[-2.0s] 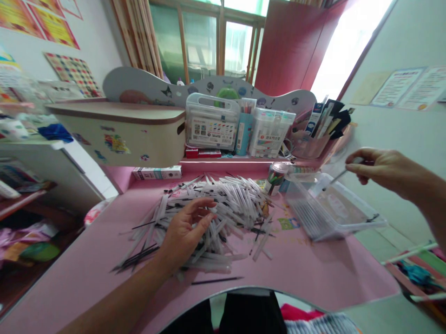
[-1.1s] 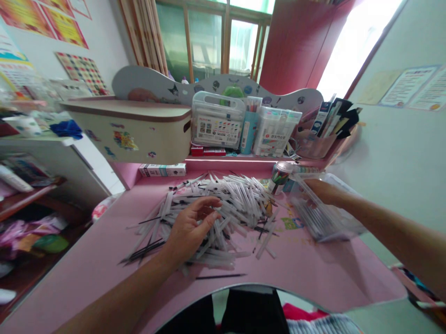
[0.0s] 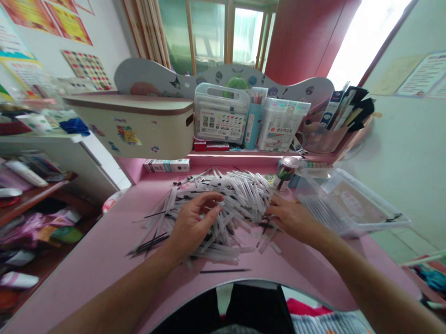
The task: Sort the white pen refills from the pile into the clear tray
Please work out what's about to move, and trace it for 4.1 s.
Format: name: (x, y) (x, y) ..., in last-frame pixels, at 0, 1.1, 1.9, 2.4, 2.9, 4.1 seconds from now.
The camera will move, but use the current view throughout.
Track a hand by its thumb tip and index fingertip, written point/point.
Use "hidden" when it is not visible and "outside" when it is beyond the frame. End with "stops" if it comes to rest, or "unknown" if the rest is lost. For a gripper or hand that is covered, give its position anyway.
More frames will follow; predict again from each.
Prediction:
translucent white pen barrel: hidden (228, 205) (229, 209) (230, 208) (229, 208) (218, 202)
thin black pen refill: hidden hidden (276, 190) (271, 191) (250, 200) hidden
left hand: (220, 208)/(223, 201) (225, 213)/(232, 210) (222, 213)/(229, 208) (222, 213)/(229, 208) (223, 214)/(230, 208) (219, 208)/(225, 203)
right hand: (272, 215)/(269, 218) (261, 231)/(260, 237) (285, 188)/(289, 187) (282, 189)/(286, 188) (264, 197)/(267, 196) (230, 230)/(232, 234)

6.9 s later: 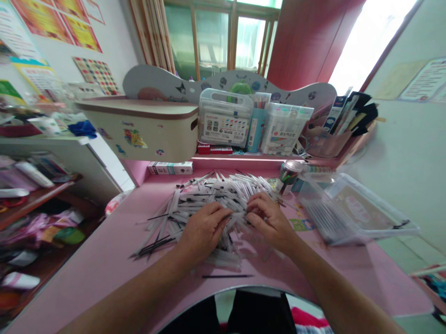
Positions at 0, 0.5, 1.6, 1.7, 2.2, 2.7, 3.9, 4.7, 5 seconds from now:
translucent white pen barrel: (234, 215) (233, 214) (232, 214) (232, 214) (233, 213) (197, 193) (220, 206) (322, 164) (343, 172)
translucent pen cap: hidden hidden hidden hidden hidden (247, 200) (240, 210) hidden hidden
left hand: (227, 218)/(234, 214) (227, 218)/(234, 215) (227, 217)/(233, 213) (227, 216)/(233, 213) (228, 218)/(235, 213) (209, 197)/(208, 194) (224, 205)/(224, 205) (220, 206)/(223, 197) (218, 204)/(220, 195)
right hand: (248, 215)/(248, 216) (249, 217)/(248, 216) (278, 236)/(278, 242) (283, 242)/(281, 248) (285, 243)/(281, 248) (249, 204)/(243, 203) (243, 212)/(241, 213) (334, 182)/(330, 181) (358, 184)/(355, 186)

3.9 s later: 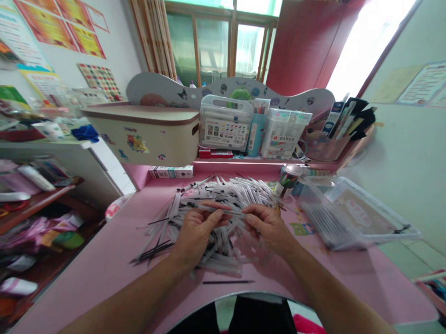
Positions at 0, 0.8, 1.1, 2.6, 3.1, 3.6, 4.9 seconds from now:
translucent white pen barrel: (220, 211) (321, 169) (342, 176) hidden hidden hidden hidden
left hand: (225, 209)/(224, 209) (220, 211)/(224, 201) (219, 209)/(221, 199) (218, 208)/(219, 200) (212, 200)/(214, 195) (210, 200)/(212, 194) (218, 206)/(219, 196)
right hand: (244, 216)/(241, 217) (333, 187)/(329, 185) (358, 188)/(355, 190) unknown

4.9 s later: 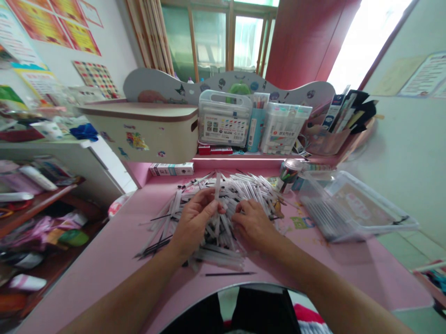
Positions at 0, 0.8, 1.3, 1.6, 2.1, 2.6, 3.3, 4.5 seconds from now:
translucent white pen barrel: (217, 190) (228, 199) (228, 200) (227, 203) (232, 200) (208, 187) (196, 188) (211, 192)
thin black pen refill: hidden (258, 186) (263, 186) (259, 192) (242, 197) hidden hidden hidden
left hand: (218, 201)/(220, 192) (222, 207)/(228, 201) (223, 207)/(228, 201) (223, 210)/(232, 204) (223, 211)/(230, 203) (214, 199)/(205, 178) (204, 194)/(204, 186) (216, 204)/(217, 195)
right hand: (235, 224)/(232, 224) (281, 182)/(278, 181) (281, 182)/(279, 181) (280, 183)/(278, 183) (256, 202)/(251, 189) (237, 198)/(232, 198) (223, 186)/(223, 184) (224, 192)/(221, 193)

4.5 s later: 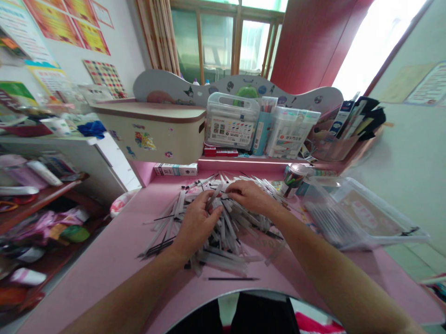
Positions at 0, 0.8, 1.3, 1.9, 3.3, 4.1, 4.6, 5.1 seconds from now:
translucent white pen barrel: (217, 194) (223, 200) (220, 198) (227, 201) (234, 205) (230, 205) (230, 204) (226, 198)
left hand: (222, 206)/(223, 197) (222, 209)/(226, 203) (218, 205)/(224, 202) (223, 204)/(228, 204) (228, 213)/(232, 209) (225, 208)/(229, 205) (224, 208)/(229, 206) (220, 202)/(224, 199)
right hand: (230, 194)/(226, 196) (244, 190)/(239, 191) (235, 191)/(227, 193) (244, 193)/(240, 190) (243, 205)/(243, 211) (245, 207)/(245, 205) (246, 207)/(246, 210) (245, 205)/(242, 206)

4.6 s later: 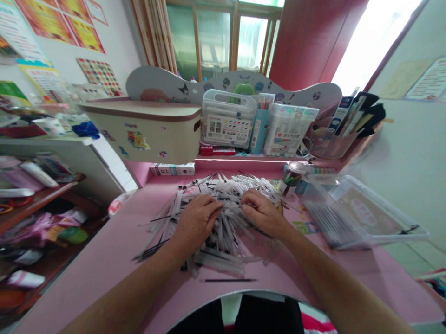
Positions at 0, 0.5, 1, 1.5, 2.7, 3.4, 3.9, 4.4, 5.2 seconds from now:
translucent white pen barrel: (226, 204) (222, 198) (206, 196) (212, 197) (218, 201) (367, 158) (343, 196) hidden hidden
translucent pen cap: hidden hidden hidden (255, 192) (243, 197) hidden hidden hidden hidden
left hand: (220, 209)/(225, 206) (216, 203)/(220, 199) (209, 193)/(206, 193) (208, 192)/(212, 192) (220, 201)/(219, 199) (213, 196)/(211, 189) (214, 199)/(212, 191) (212, 198)/(211, 190) (206, 192)/(205, 186)
right hand: (243, 207)/(243, 210) (242, 205)/(239, 206) (231, 216)/(223, 211) (249, 190)/(253, 193) (243, 197)/(245, 197) (360, 162)/(387, 130) (348, 199)/(341, 196) (340, 174)/(341, 174) (236, 230)/(234, 230)

